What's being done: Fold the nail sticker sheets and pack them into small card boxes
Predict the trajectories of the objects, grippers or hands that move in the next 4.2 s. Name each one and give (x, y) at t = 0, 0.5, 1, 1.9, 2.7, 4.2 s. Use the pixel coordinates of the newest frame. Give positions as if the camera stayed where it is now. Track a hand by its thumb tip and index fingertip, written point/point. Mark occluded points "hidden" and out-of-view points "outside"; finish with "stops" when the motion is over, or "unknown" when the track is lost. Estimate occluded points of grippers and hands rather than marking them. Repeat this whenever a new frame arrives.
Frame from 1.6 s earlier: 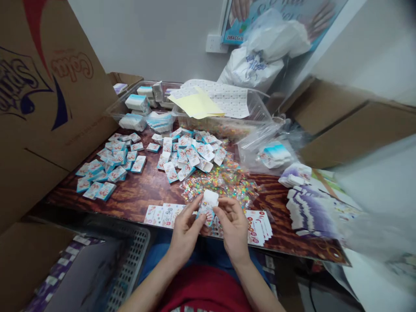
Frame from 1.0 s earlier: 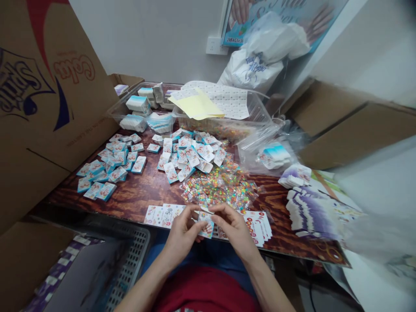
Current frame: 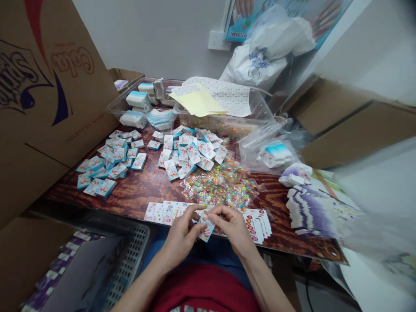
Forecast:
small white and blue card box: (205, 227) (148, 187) hidden hidden hidden hidden
colorful nail sticker sheet: hidden (190, 219) (190, 219) (199, 212) (198, 207) (206, 230)
left hand: (204, 223)/(205, 209) (147, 186)/(147, 177) (143, 178)/(144, 171) (180, 201)/(186, 195) (198, 215)/(199, 199) (199, 214)/(202, 223)
right hand: (208, 213)/(210, 219) (214, 214)/(212, 216) (218, 217)/(218, 224) (218, 218)/(219, 221) (211, 213)/(211, 220) (208, 231)/(212, 242)

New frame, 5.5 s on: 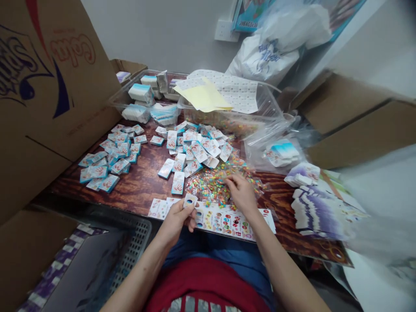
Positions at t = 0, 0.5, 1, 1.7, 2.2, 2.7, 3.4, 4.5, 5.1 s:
small white and blue card box: (178, 183) (178, 183) (178, 181) (200, 220) (201, 220) (204, 224) (205, 221) (211, 221) (208, 224)
colorful nail sticker sheet: (190, 203) (199, 215) (202, 212) (208, 210) (209, 216) hidden hidden hidden hidden
tiny clear bag of colorful beads: (227, 180) (204, 206) (206, 208) (208, 208) (209, 214) (210, 209) hidden hidden hidden
left hand: (198, 204)/(195, 211) (208, 222)/(204, 226) (180, 190)/(178, 183) (196, 212)/(203, 216) (201, 216)/(201, 226) (204, 220)/(205, 215) (208, 219)/(205, 216) (212, 220)/(203, 203) (210, 226)/(207, 207)
right hand: (227, 180)/(224, 182) (201, 212)/(201, 210) (207, 212)/(213, 218) (211, 212)/(215, 216) (210, 213)/(212, 220) (211, 214)/(214, 221) (211, 213)/(215, 221) (216, 209)/(215, 213) (217, 216)/(215, 218)

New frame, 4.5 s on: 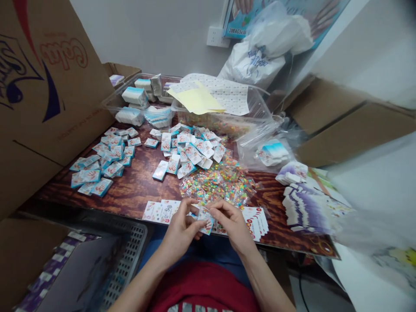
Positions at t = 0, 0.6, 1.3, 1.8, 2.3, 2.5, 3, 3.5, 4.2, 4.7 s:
small white and blue card box: (205, 221) (203, 225) (212, 241) (207, 231) (118, 161) (120, 167) (130, 174) stops
colorful nail sticker sheet: hidden hidden hidden hidden (198, 218) (198, 218) (198, 218) (199, 215) (209, 213) (212, 239)
left hand: (206, 220)/(198, 204) (205, 226)/(202, 207) (213, 245)/(213, 220) (209, 231)/(209, 211) (124, 170)/(109, 152) (133, 177)/(121, 160) (189, 220)/(192, 202) (189, 217)/(195, 208) (200, 227)/(212, 215) (208, 223)/(213, 234)
right hand: (210, 209)/(210, 213) (212, 216)/(210, 219) (219, 229)/(220, 232) (216, 223)/(211, 223) (217, 219)/(215, 218) (213, 226)/(211, 215) (205, 222)/(204, 215) (206, 220)/(209, 227) (221, 216)/(214, 218) (212, 215)/(209, 218)

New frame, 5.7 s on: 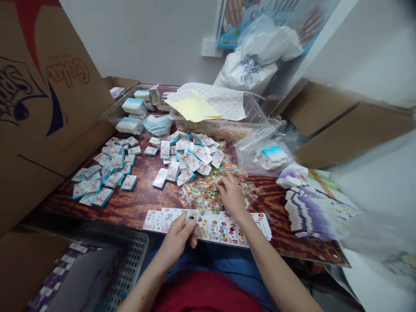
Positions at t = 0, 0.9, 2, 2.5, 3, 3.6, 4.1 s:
small white and blue card box: (160, 178) (160, 178) (181, 222) (195, 221) (198, 227) (204, 218) (203, 228)
colorful nail sticker sheet: (192, 218) (204, 225) (203, 210) (208, 216) (207, 222) hidden hidden
tiny clear bag of colorful beads: (219, 185) (205, 217) (199, 211) (208, 214) (208, 223) hidden hidden
left hand: (201, 218)/(199, 230) (208, 235)/(208, 237) (177, 217)/(184, 215) (195, 223)/(200, 220) (195, 222)/(198, 225) (201, 217)/(199, 200) (206, 229)/(204, 214)
right hand: (218, 185)/(216, 187) (206, 223)/(203, 219) (206, 207)/(210, 207) (207, 216)/(213, 218) (210, 222)/(211, 227) (208, 207)/(204, 207) (210, 216)/(209, 216)

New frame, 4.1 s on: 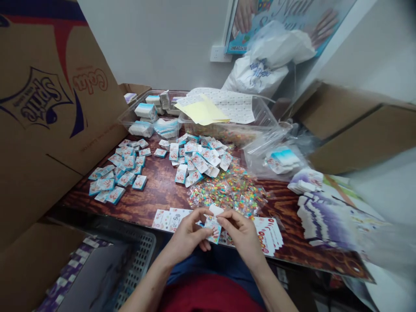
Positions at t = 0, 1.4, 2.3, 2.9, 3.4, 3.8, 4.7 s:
small white and blue card box: (212, 228) (214, 231) (211, 237) (135, 196) stops
colorful nail sticker sheet: (210, 229) (210, 229) (210, 229) (210, 229) (210, 229) (213, 224) (234, 231)
left hand: (215, 228)/(212, 215) (215, 229)/(208, 214) (206, 229)/(208, 219) (169, 207)/(172, 199) (197, 231)/(200, 218) (198, 228)/(203, 215) (217, 230)/(228, 219)
right hand: (219, 216)/(218, 216) (218, 218)/(219, 222) (217, 224)/(215, 228) (232, 224)/(231, 230) (224, 234)/(223, 228) (221, 221)/(226, 227) (231, 226)/(222, 221)

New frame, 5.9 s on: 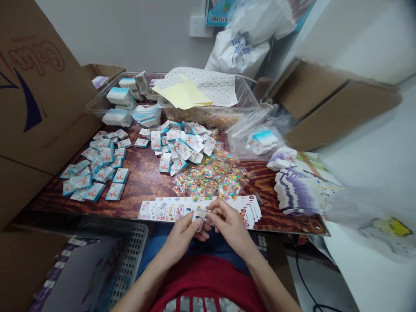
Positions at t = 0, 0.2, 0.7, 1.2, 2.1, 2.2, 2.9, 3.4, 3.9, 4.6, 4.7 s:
small white and blue card box: (165, 163) (165, 163) (165, 163) (165, 163) (165, 163) (165, 163) (162, 164) (186, 205) (188, 207) (192, 202) (193, 201)
colorful nail sticker sheet: (200, 217) (182, 206) (174, 200) (173, 202) (191, 212) (192, 213) (200, 205) (197, 200) (196, 204) hidden hidden
tiny clear bag of colorful beads: hidden hidden hidden (195, 196) (192, 208) (196, 207) (200, 208) (197, 204) (196, 206) hidden hidden
left hand: (204, 217)/(208, 223) (187, 203)/(191, 208) (179, 197)/(182, 204) (178, 200)/(181, 207) (197, 211)/(194, 218) (199, 215)/(195, 221) (164, 173)/(159, 167) (179, 212)/(188, 194) (181, 216)/(192, 198) (191, 202)/(186, 199) (192, 203)/(187, 194)
right hand: (207, 211)/(209, 214) (215, 208)/(216, 214) (211, 201)/(209, 202) (197, 199)/(195, 200) (195, 206)/(194, 209) (195, 209)/(193, 206) (203, 207)/(207, 209) (198, 201)/(201, 203) (197, 206)/(198, 211) (199, 196)/(201, 195) (198, 198)/(200, 194)

